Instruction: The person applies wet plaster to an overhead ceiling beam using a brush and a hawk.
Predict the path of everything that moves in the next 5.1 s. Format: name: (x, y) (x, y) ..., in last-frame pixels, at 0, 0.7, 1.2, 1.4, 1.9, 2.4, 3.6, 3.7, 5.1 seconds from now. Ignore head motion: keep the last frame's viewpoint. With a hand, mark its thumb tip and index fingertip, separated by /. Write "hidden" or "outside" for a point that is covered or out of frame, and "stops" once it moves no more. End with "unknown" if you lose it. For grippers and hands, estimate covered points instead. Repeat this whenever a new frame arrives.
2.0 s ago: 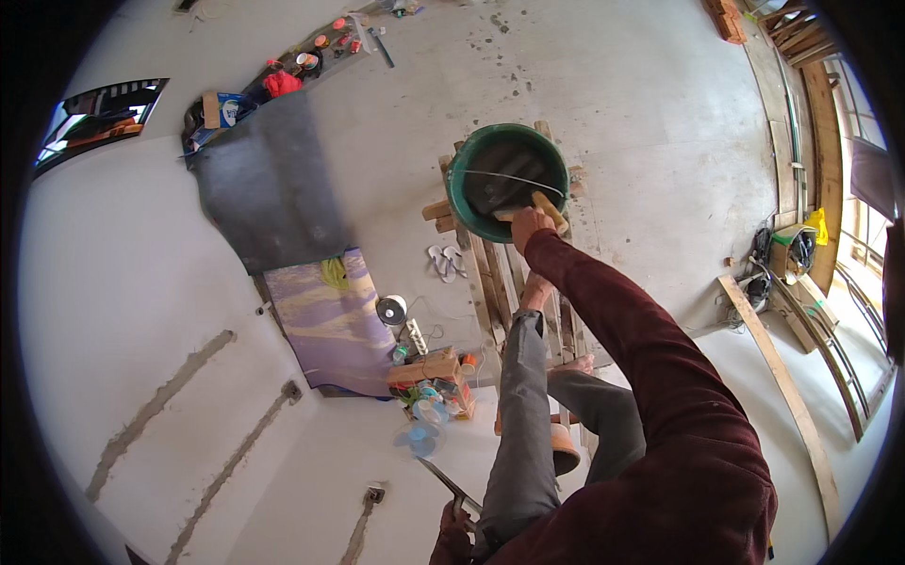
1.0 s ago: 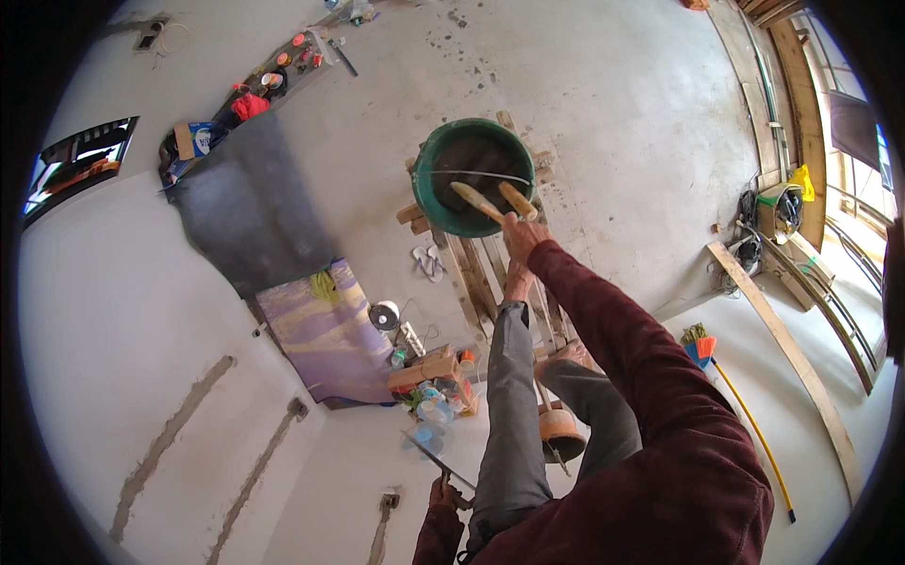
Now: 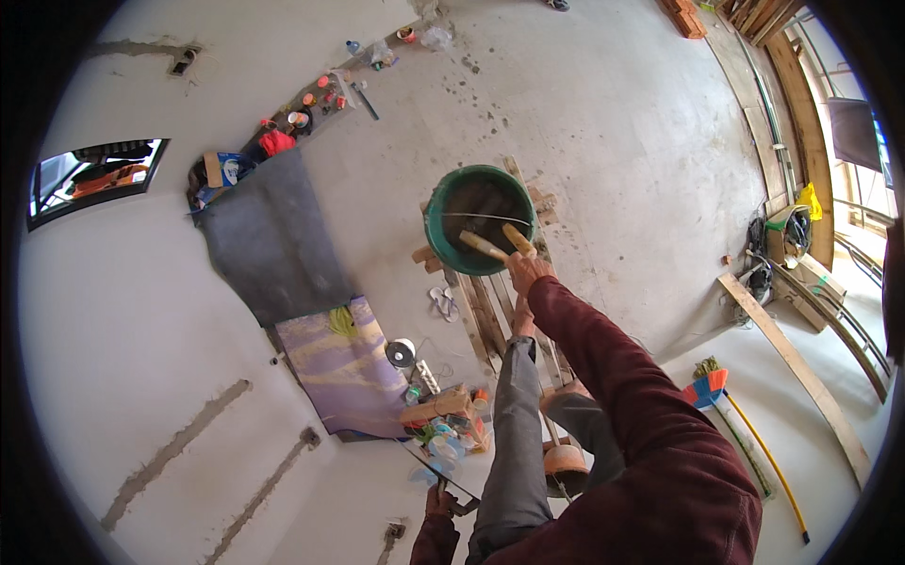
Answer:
wide wooden-handled paintbrush: (488, 247) (543, 256) (740, 310) (738, 323) (768, 337) (752, 327) hidden hidden hidden
flat rectangular plastering hawk: (441, 477) (321, 443) hidden hidden hidden hidden hidden hidden hidden
left hand: (445, 491)/(442, 484) (344, 477)/(325, 446) unknown
right hand: (510, 265)/(519, 264) (564, 301)/(563, 296) (732, 342)/(717, 347) (729, 355)/(713, 361) (753, 367)/(736, 373) (738, 359)/(723, 363) unknown

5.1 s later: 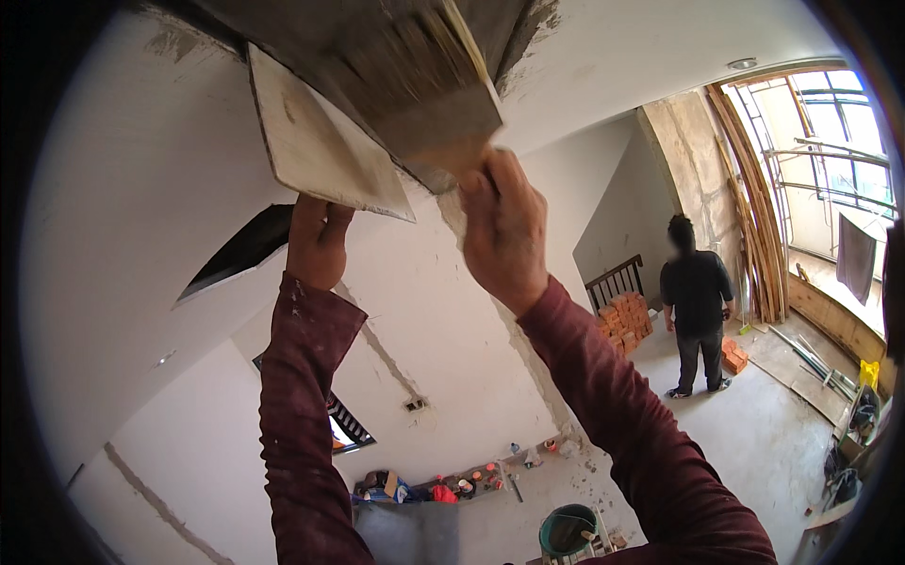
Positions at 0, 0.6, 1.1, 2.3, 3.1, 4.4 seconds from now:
wide wooden-handled paintbrush: (438, 120) (415, 104) (421, 130) (468, 163) (469, 146) (443, 143)
flat rectangular plastering hawk: (320, 145) (330, 139) (317, 139) (271, 145) (282, 147) (280, 143)
left hand: (352, 198)/(350, 177) (357, 195)/(356, 173) (351, 195)/(351, 175) (342, 200)/(344, 184) (338, 203)/(341, 190) (345, 197)/(343, 194)
right hand: (464, 181)/(474, 182) (447, 167)/(456, 166) (451, 175)/(459, 179) (483, 201)/(486, 197) (496, 179)/(502, 182) (471, 183)/(479, 184)

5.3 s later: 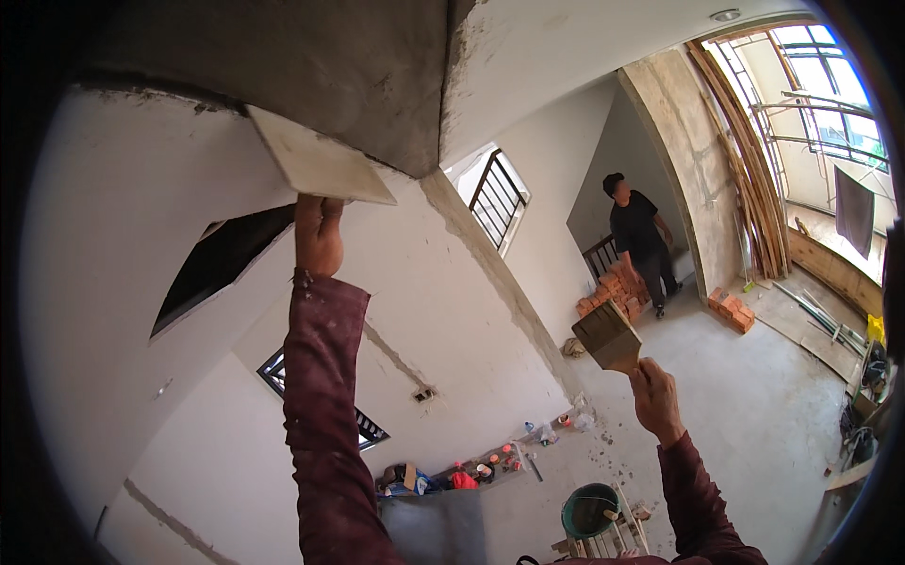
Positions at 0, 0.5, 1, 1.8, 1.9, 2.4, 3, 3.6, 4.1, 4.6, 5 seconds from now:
wide wooden-handled paintbrush: (615, 346) (632, 399) (637, 427) (631, 438) (624, 408) hidden outside (368, 7) (387, 81) (352, 78) (344, 64)
flat rectangular plastering hawk: (320, 161) (359, 243) (191, 216) (93, 167) (106, 152) (129, 142) (131, 135) (114, 124) (119, 124) (110, 140) (85, 142)
left hand: (338, 193)/(338, 179) (365, 280)/(365, 258) (238, 295)/(232, 266) (161, 240)/(160, 214) (170, 233)/(170, 209) (179, 236)/(177, 193) (164, 223)/(166, 177) (140, 218)/(156, 164) (167, 219)/(171, 163) (166, 221)/(169, 175) (160, 232)/(165, 196)
right hand: (637, 373)/(641, 376) (655, 423)/(658, 427) (658, 450)/(661, 456) (654, 460)/(656, 465) (651, 439)/(649, 444) (265, 25)/(340, 50) (351, 75)/(453, 97) (580, 181)/(560, 120) (469, 177)/(497, 170) (441, 149)/(464, 139) (400, 141)/(426, 140)

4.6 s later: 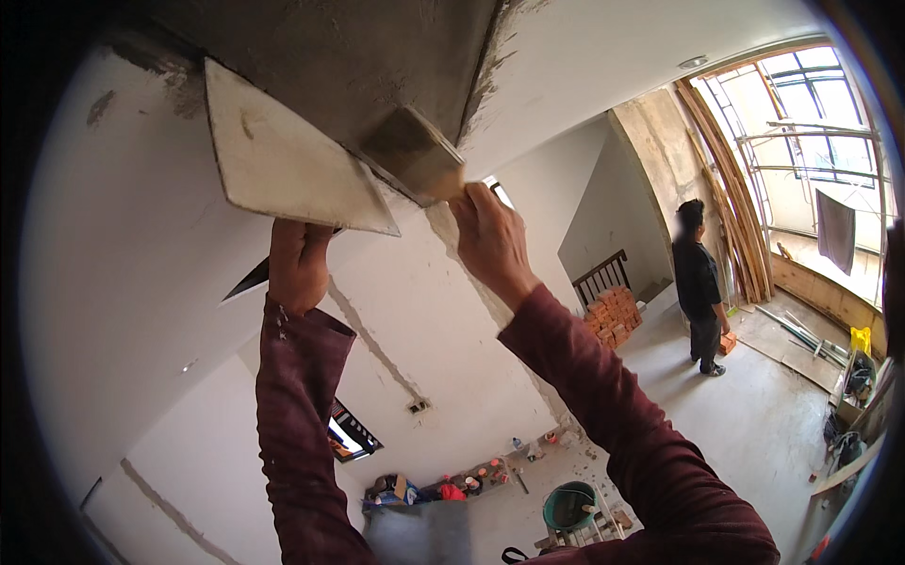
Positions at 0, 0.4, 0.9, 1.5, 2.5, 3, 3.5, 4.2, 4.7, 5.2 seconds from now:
wide wooden-handled paintbrush: (424, 164) (417, 152) (429, 168) (406, 157) (414, 164) (430, 188) (439, 195) (381, 140) (432, 94) (442, 140)
flat rectangular plastering hawk: (288, 160) (269, 154) (253, 167) (243, 184) (245, 190) (245, 190) (256, 167) (306, 156) (329, 153) (319, 154)
left hand: (328, 212)/(329, 190) (324, 216)/(324, 199) (316, 222)/(315, 200) (311, 229)/(309, 206) (309, 233)/(309, 213) (301, 239)/(300, 217) (318, 222)/(318, 199) (333, 208)/(336, 180) (336, 208)/(331, 162) (333, 206)/(341, 178)
right hand: (460, 199)/(470, 196) (442, 193)/(453, 194) (456, 208)/(464, 205) (436, 206)/(445, 199) (443, 198)/(451, 197) (462, 222)/(469, 221) (454, 212)/(449, 230) (423, 152)/(416, 196) (486, 182)/(466, 193) (471, 205)/(478, 204)

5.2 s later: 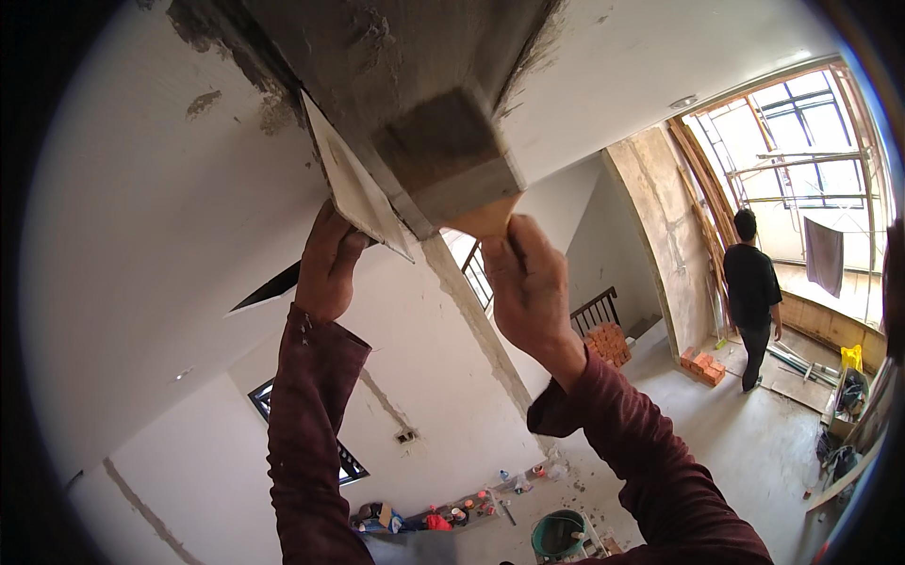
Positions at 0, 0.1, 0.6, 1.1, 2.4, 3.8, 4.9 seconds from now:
wide wooden-handled paintbrush: (464, 181) (436, 142) (417, 135) (419, 160) (610, 397) (655, 505) hidden
flat rectangular plastering hawk: (351, 181) (347, 180) (346, 181) (335, 181) (279, 219) (493, 478) hidden
left hand: (361, 229)/(367, 205) (361, 228)/(367, 205) (359, 232)/(366, 211) (355, 233)/(355, 209) (318, 248)/(314, 231) (489, 495)/(486, 490) (574, 364)/(577, 352)
right hand: (485, 237)/(490, 237) (469, 212)/(473, 211) (455, 203)/(466, 198) (456, 217)/(463, 217) (624, 417)/(624, 419) (665, 519)/(671, 521) (725, 537)/(730, 543)

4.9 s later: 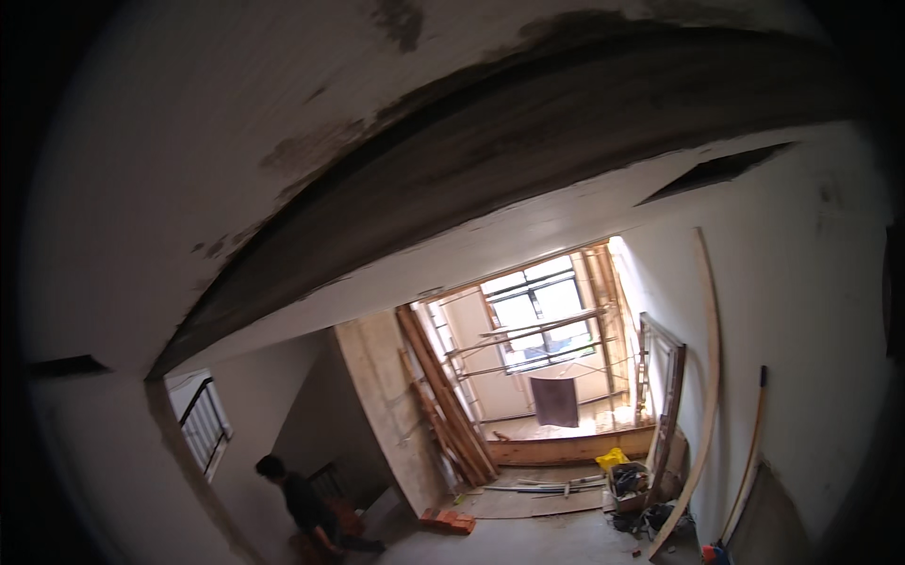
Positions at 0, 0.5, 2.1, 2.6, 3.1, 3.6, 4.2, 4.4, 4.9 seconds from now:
left hand: (356, 537)/(354, 526) (408, 489)/(408, 473) outside unknown

